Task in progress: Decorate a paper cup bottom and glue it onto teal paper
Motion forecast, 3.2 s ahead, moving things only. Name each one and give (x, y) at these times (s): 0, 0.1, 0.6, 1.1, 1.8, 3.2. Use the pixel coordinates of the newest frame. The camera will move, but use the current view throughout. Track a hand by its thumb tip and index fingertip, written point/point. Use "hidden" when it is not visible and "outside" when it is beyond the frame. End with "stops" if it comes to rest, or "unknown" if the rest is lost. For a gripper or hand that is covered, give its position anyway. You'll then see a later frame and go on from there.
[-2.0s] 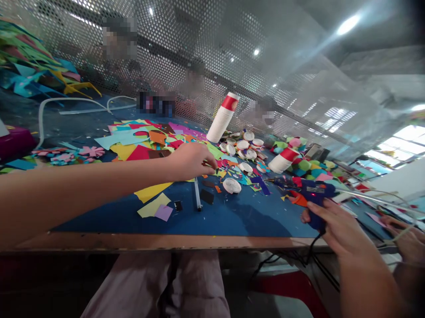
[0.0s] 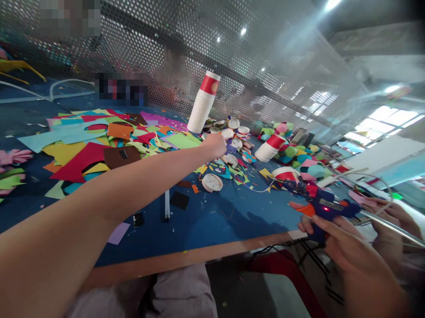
blue hot glue gun: (325, 205) (324, 205) (304, 195) (271, 190) (247, 193) (243, 190)
right hand: (305, 215)/(313, 227) (305, 216)/(316, 228) (289, 209)/(288, 213) (257, 206)/(252, 211) (238, 208)/(234, 214) (237, 202)/(232, 213)

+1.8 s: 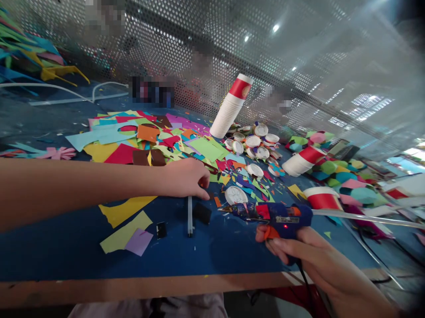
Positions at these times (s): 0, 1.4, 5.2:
blue hot glue gun: (280, 218) (275, 214) (270, 224)
black paper square: (202, 214) (208, 218) (210, 225)
gray pen: (190, 212) (190, 212) (169, 186)
left hand: (207, 196)/(204, 187) (190, 216)/(196, 222) (187, 243)/(176, 240)
right hand: (269, 236)/(260, 239) (269, 229)/(259, 238) (261, 239)/(287, 263)

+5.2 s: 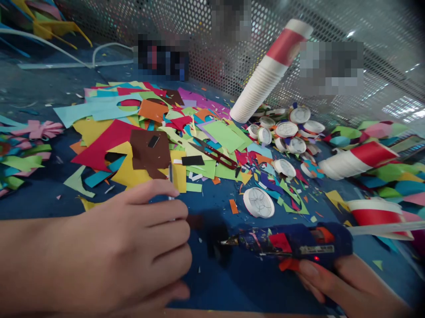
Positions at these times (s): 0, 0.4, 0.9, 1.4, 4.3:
blue hot glue gun: (302, 246) (298, 241) (303, 237) (305, 238) (406, 266)
small brown paper strip: (197, 221) (193, 226) (200, 235) (199, 233) (195, 230)
gray pen: (171, 183) (135, 189) stops
left hand: (187, 273)/(174, 260) (193, 231)/(190, 220) (197, 229)/(200, 233) (206, 238)/(214, 226) (182, 223)/(184, 223)
right hand: (289, 265)/(323, 303) (287, 253)/(317, 297) (290, 247)/(314, 288) (294, 247)/(315, 289) outside/(227, 275)

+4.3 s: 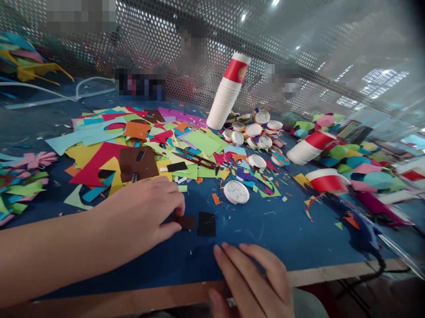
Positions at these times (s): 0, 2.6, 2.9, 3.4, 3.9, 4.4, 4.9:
small brown paper strip: (185, 223) hidden hidden hidden (204, 223) (203, 224) (203, 227)
left hand: (174, 218)/(175, 218) (202, 246)/(200, 231) (207, 244)/(200, 228) (217, 251)/(208, 233) (204, 262)/(219, 207) (195, 232)/(216, 213) (201, 224)/(213, 215)
right hand: (221, 280)/(213, 251) (213, 245)/(207, 222) (218, 248)/(207, 225) (216, 258)/(205, 237) (221, 253)/(209, 238) (220, 252)/(206, 238) (215, 247)/(211, 232)

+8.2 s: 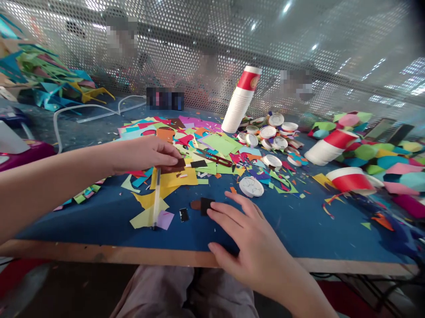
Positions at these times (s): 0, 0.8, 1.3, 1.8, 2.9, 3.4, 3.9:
black paper square: (207, 207) (207, 207) (208, 206) (206, 206) (207, 194) (207, 205) (207, 205)
small brown paper piece: (174, 165) (185, 194) (194, 216) (193, 216) (194, 202) (192, 213) hidden
right hand: (213, 239)/(206, 214) (224, 213)/(216, 203) (221, 205)/(217, 214) (297, 160)/(294, 172) (220, 222)/(211, 206) (229, 213)/(225, 220) (232, 211)/(229, 206)

